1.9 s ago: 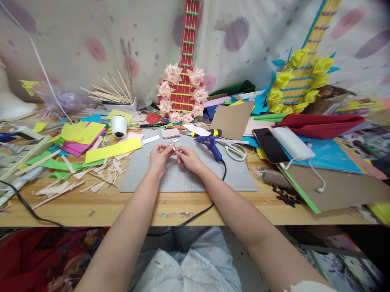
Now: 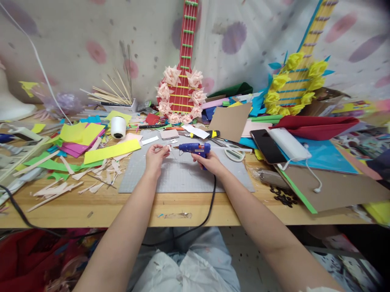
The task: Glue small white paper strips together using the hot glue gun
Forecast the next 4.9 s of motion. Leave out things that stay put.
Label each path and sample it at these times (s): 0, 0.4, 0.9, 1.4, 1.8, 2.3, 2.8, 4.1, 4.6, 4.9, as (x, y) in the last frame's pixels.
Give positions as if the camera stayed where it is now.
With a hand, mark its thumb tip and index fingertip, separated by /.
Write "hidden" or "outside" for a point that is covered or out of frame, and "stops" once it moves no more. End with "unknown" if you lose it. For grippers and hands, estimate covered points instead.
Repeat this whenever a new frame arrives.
blue hot glue gun: (196, 149) (194, 150) (194, 150) (194, 150) (194, 150) (195, 149) (195, 148) (206, 142) stops
right hand: (192, 154)/(193, 157) (191, 157)/(193, 160) (191, 156)/(193, 159) (191, 156)/(193, 159) (191, 156)/(193, 160) (192, 155)/(194, 159) (192, 154)/(195, 159) (198, 160)/(207, 161) (173, 154)/(171, 155) (175, 154)/(173, 157)

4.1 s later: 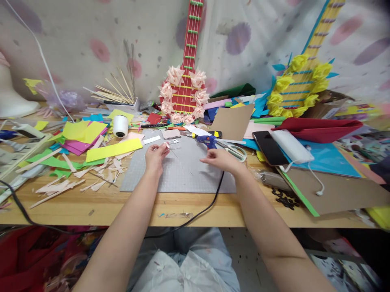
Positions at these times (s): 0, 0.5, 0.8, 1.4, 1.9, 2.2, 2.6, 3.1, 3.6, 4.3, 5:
left hand: (166, 144)/(157, 146) (169, 145)/(158, 146) (171, 146)/(161, 146) (172, 145)/(162, 145) (173, 146)/(165, 146) (174, 146)/(164, 147) (169, 142)/(166, 145) (175, 149)/(164, 146) (171, 142)/(165, 144) (176, 149)/(162, 145) (169, 143)/(160, 144)
right hand: (200, 160)/(209, 161) (175, 153)/(173, 155) (177, 154)/(175, 157) (176, 153)/(175, 155) (174, 155)/(174, 158) (172, 155)/(172, 152) (173, 153)/(176, 154) (173, 154)/(171, 157) (173, 154)/(174, 156) (175, 155)/(181, 153) (176, 154)/(182, 153)

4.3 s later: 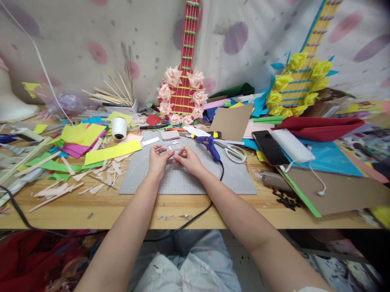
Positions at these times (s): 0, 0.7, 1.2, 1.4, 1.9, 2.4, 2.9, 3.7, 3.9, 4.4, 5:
left hand: (175, 150)/(161, 147) (167, 145)/(158, 145) (174, 150)/(174, 151) (178, 151)/(180, 152) (172, 139)/(171, 141) (174, 145)/(171, 144) (158, 140)/(156, 141) (160, 150)/(154, 150) (160, 152)/(153, 152) (151, 146)/(152, 146) (143, 147)/(142, 144)
right hand: (174, 156)/(180, 155) (175, 156)/(181, 155) (178, 152)/(183, 152) (177, 153)/(181, 153) (181, 154)/(184, 151) (181, 153)/(182, 152) (182, 149)/(182, 154) (182, 150)/(183, 158) (182, 150)/(183, 159) (182, 150)/(183, 158) (171, 146)/(171, 148)

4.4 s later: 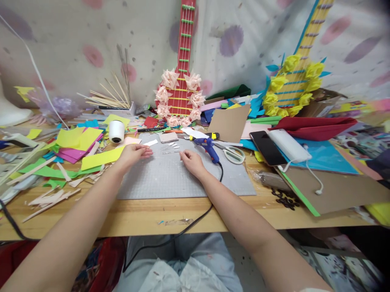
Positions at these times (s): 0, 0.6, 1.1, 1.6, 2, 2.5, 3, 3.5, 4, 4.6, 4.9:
flat white paper strip: (150, 144) (150, 144) (145, 144) (145, 143) (146, 142) (146, 141) (151, 138) (155, 138) (161, 142) (178, 160) (170, 159)
left hand: (150, 149)/(150, 149) (141, 150)/(140, 147) (142, 153)/(137, 149) (137, 150)/(133, 146) (131, 147)/(133, 149) (127, 146)/(131, 149) (147, 149)/(143, 147) (151, 140)/(148, 133) (152, 147)/(153, 138) (155, 146)/(155, 142) (151, 149)/(149, 145)
right hand: (181, 153)/(182, 161) (170, 149)/(170, 150) (152, 142)/(154, 141) (154, 140)/(154, 141) (155, 141)/(153, 141) (156, 140)/(155, 141) (157, 137)/(158, 139) (160, 141)/(157, 133) (160, 135)/(157, 128) (177, 156)/(170, 154) (170, 155)/(162, 152)

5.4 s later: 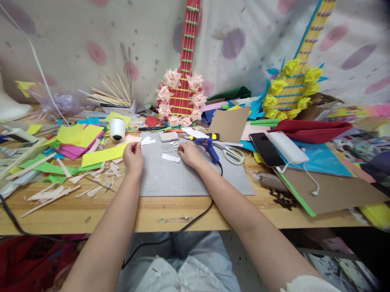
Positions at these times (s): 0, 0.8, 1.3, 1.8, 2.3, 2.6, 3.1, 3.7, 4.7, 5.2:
blue hot glue gun: (206, 145) (206, 145) (206, 145) (206, 145) (206, 145) (206, 145) (206, 145) (206, 145) (208, 141) (190, 150)
flat white paper strip: (171, 158) (171, 158) (171, 158) (171, 158) (173, 158) (170, 158) (161, 157) stops
narrow white paper piece: hidden hidden hidden hidden hidden hidden hidden (135, 146) (157, 150) (167, 152)
left hand: (140, 144)/(139, 143) (140, 145)/(136, 143) (138, 143)/(139, 141) (157, 146)/(156, 146) (166, 153)/(167, 153) (158, 150)/(159, 149) (152, 149)/(152, 148) (137, 145)/(137, 144) (161, 148)/(163, 147) (165, 153)/(165, 153)
right hand: (180, 151)/(178, 150) (180, 150)/(179, 150) (180, 149)/(179, 150) (180, 148)/(178, 147) (178, 149)/(176, 148) (185, 153)/(183, 151) (174, 147)/(167, 146) (177, 144)/(171, 139) (203, 147)/(204, 149) (185, 155)/(186, 155)

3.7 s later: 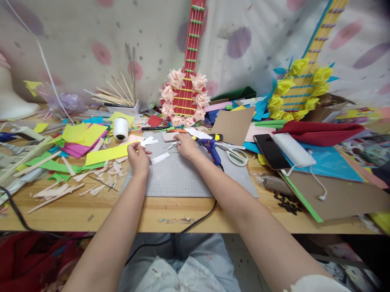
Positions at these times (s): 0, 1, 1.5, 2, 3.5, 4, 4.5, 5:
blue hot glue gun: (208, 145) (211, 141) (193, 151) (191, 152) (192, 151) (203, 142) stops
narrow white paper piece: (138, 146) (159, 150) (170, 152) (170, 152) (170, 151) hidden hidden hidden
left hand: (140, 145)/(140, 144) (164, 148)/(165, 147) (167, 153)/(168, 153) (167, 153)/(167, 153) (167, 153)/(167, 154) (164, 153)/(165, 153) (157, 151)/(158, 151) (153, 150)/(154, 150)
right hand: (180, 144)/(174, 139) (206, 148)/(207, 150) (188, 155)/(189, 155) (186, 157)/(187, 157) (187, 155)/(189, 155) (199, 146)/(202, 146) (207, 158)/(215, 155) (165, 155)/(164, 153)

